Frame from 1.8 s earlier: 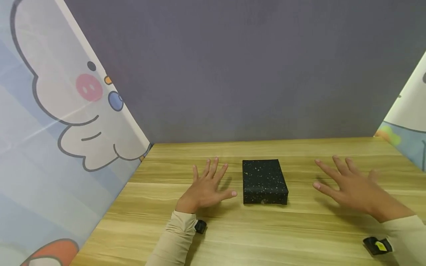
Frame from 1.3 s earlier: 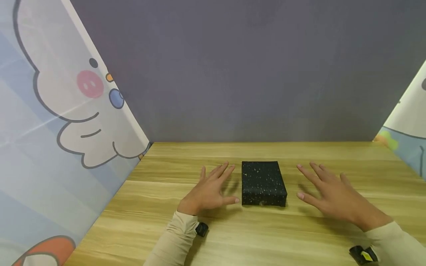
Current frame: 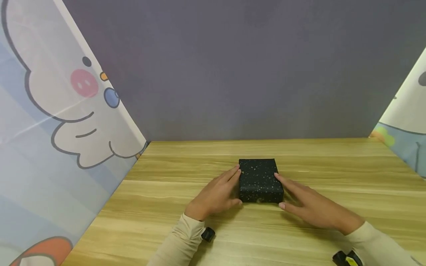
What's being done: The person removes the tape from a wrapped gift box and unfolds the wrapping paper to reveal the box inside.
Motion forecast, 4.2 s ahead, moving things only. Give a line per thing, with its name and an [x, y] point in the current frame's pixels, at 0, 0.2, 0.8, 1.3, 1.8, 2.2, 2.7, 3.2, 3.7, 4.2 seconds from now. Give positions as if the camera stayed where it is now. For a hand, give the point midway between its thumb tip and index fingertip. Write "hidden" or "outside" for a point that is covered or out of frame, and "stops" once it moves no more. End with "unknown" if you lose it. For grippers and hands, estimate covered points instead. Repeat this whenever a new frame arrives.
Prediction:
purple gift box: [260, 180] [261, 180] [265, 178] [266, 176] [268, 177] [265, 174] [269, 175] [270, 172] [275, 172] [275, 174]
black speckled wrapping paper: [260, 180] [261, 180] [265, 178] [266, 176] [268, 177] [265, 174] [269, 175] [270, 172] [275, 172] [275, 174]
left hand: [242, 189] [242, 189] [249, 188] [249, 185] [251, 182] [248, 178] [251, 178] [249, 175] [251, 175] [256, 182]
right hand: [281, 191] [280, 191] [282, 183] [285, 176] [290, 173] [295, 169] [291, 175] [287, 176] [294, 173] [299, 171]

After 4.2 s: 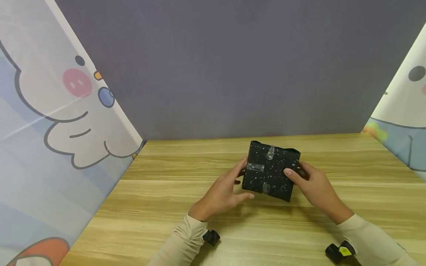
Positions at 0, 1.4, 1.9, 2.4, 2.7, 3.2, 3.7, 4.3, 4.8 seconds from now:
purple gift box: [271, 171] [263, 178] [262, 174] [262, 173] [261, 174] [262, 173] [262, 169] stops
black speckled wrapping paper: [271, 171] [263, 178] [262, 174] [262, 173] [261, 174] [262, 173] [262, 169] stops
left hand: [252, 179] [253, 188] [255, 183] [255, 183] [255, 183] [254, 181] stops
right hand: [294, 168] [282, 174] [268, 177] [269, 177] [269, 177] [269, 177] [268, 173] [269, 175] [270, 179]

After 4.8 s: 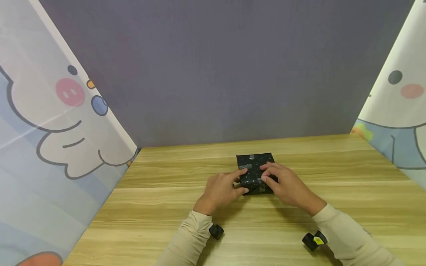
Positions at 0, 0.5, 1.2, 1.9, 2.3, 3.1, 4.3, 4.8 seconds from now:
right hand: [265, 183] [267, 187] [267, 179] [269, 175] [271, 172] [277, 169] [267, 175] [266, 177]

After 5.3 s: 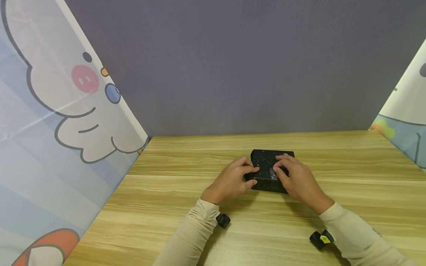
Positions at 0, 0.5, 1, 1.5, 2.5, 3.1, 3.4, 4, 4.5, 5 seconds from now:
purple gift box: [272, 170] [272, 170] [272, 170] [271, 170] [272, 168] [269, 165] stops
left hand: [260, 178] [260, 179] [261, 178] [262, 177] [265, 176] [265, 175] [265, 175] [261, 174] [257, 171] [255, 172]
right hand: [277, 172] [278, 171] [278, 170] [278, 170] [282, 170] [281, 172] [281, 170] [279, 171] [278, 171] [270, 180]

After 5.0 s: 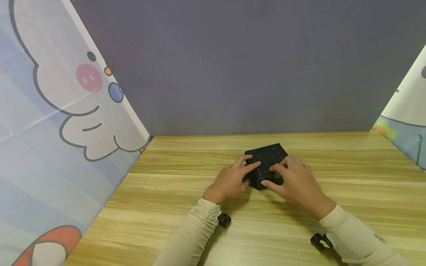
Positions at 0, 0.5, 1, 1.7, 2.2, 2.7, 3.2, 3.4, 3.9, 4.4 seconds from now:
purple gift box: [267, 165] [268, 164] [271, 161] [275, 160] [274, 160] [274, 160] [270, 160] stops
left hand: [255, 173] [254, 172] [257, 176] [262, 178] [260, 180] [259, 182] [256, 182] [256, 183] [258, 179] [257, 172]
right hand: [270, 181] [272, 181] [281, 175] [287, 173] [290, 174] [291, 170] [286, 167] [287, 167] [292, 168] [292, 167]

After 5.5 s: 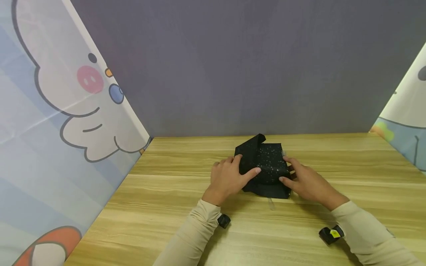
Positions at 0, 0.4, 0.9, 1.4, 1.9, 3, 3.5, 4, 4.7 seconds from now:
black speckled wrapping paper: [266, 167] [265, 166] [267, 167] [259, 168] [253, 166] [243, 165] [238, 161] [235, 159] [233, 159]
left hand: [250, 163] [248, 162] [264, 170] [227, 160] [215, 170] [250, 173] stops
right hand: [285, 169] [285, 169] [285, 170] [284, 169] [283, 166] [282, 166] [285, 167] [296, 157] [304, 148]

